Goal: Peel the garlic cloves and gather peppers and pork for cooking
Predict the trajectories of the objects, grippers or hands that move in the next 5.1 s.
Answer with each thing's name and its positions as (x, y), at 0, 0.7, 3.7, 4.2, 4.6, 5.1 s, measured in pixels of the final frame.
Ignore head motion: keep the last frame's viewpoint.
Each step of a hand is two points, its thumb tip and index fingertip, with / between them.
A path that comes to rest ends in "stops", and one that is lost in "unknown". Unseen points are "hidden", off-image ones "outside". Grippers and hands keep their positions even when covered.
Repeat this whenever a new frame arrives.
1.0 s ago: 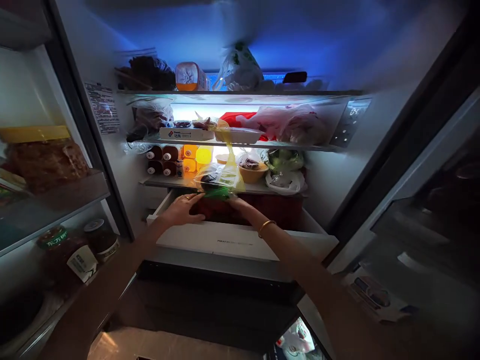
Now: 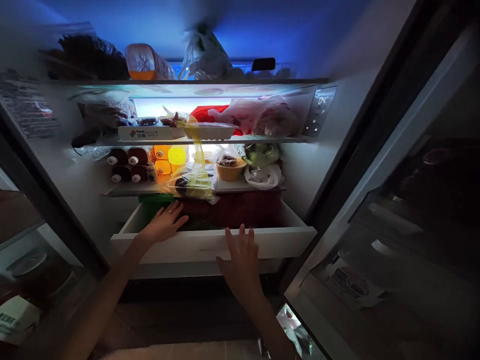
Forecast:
wide white fridge drawer: (216, 243) (211, 226) (199, 213) stops
left fridge door: (31, 255) (31, 255) (31, 255) (27, 262) (89, 183) (97, 167)
right fridge door: (409, 230) (409, 230) (409, 230) (409, 230) (475, 266) outside
left hand: (185, 219)/(182, 207) (181, 241)/(173, 220) unknown
right hand: (222, 258)/(227, 232) (212, 226)/(218, 208) unknown

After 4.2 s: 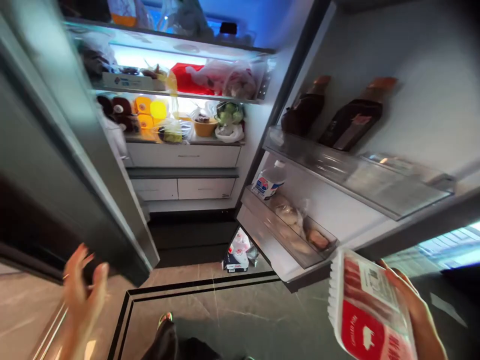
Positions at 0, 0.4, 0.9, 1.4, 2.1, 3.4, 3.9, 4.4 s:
left fridge door: (60, 170) (92, 120) (100, 103) (80, 93) (80, 93) hidden hidden hidden
right fridge door: (360, 155) (334, 150) (297, 144) (221, 72) (183, 142) hidden hidden hidden
packaged pork tray with red label: hidden hidden (215, 281) (162, 218) (129, 218) outside outside outside
left hand: (114, 260)/(98, 240) (169, 205)/(162, 188) (172, 185)/(167, 170) (129, 219)/(123, 204) (88, 245)/(98, 238) outside outside outside

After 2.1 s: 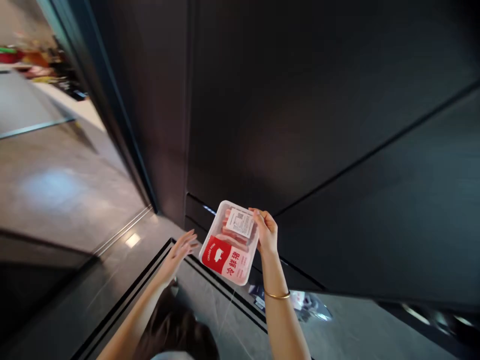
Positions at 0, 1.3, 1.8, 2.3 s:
packaged pork tray with red label: (229, 242) (41, 124) outside outside
single red pepper: hidden (92, 96) (59, 82) (31, 69)
left hand: (187, 246)/(191, 234) (26, 122)/(37, 132) outside outside
right hand: (255, 211)/(258, 222) (88, 114)/(95, 115) unknown

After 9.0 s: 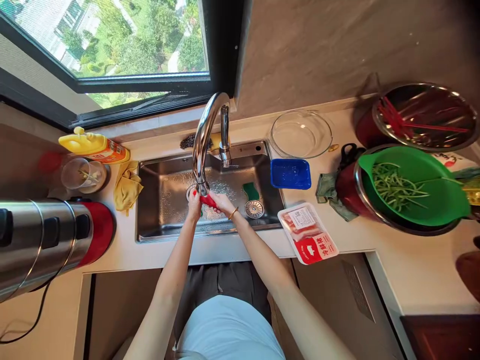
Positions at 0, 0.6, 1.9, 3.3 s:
single red pepper: (208, 200) (214, 198) (197, 196) (193, 197)
left hand: (203, 188)/(203, 188) (212, 189)/(216, 191) (195, 191)/(197, 188) (197, 198)/(195, 190)

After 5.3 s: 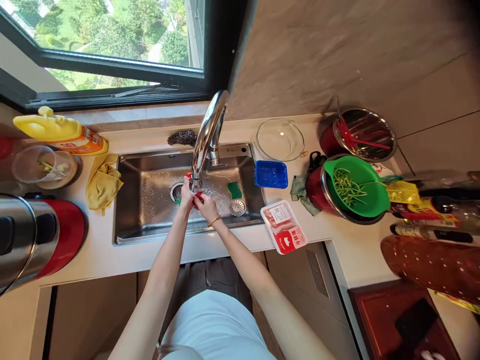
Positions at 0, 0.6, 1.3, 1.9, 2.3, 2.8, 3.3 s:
single red pepper: (194, 194) (206, 191) (282, 181) hidden hidden hidden hidden
left hand: (196, 179)/(200, 181) (204, 196)/(203, 192) (217, 200)/(218, 199) (117, 241)/(119, 235) outside outside outside
right hand: (191, 198)/(196, 201) (203, 199)/(208, 193) (293, 182)/(292, 176) (139, 247)/(135, 238) outside outside outside

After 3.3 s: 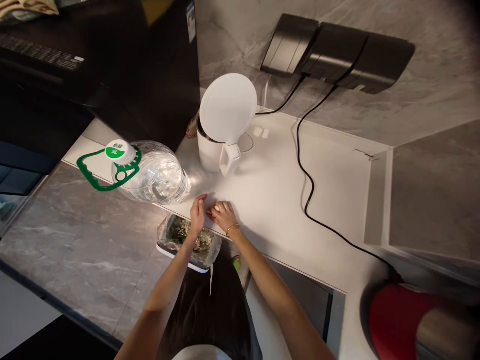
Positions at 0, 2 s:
left hand: (201, 200)/(207, 196) (238, 222)/(241, 218)

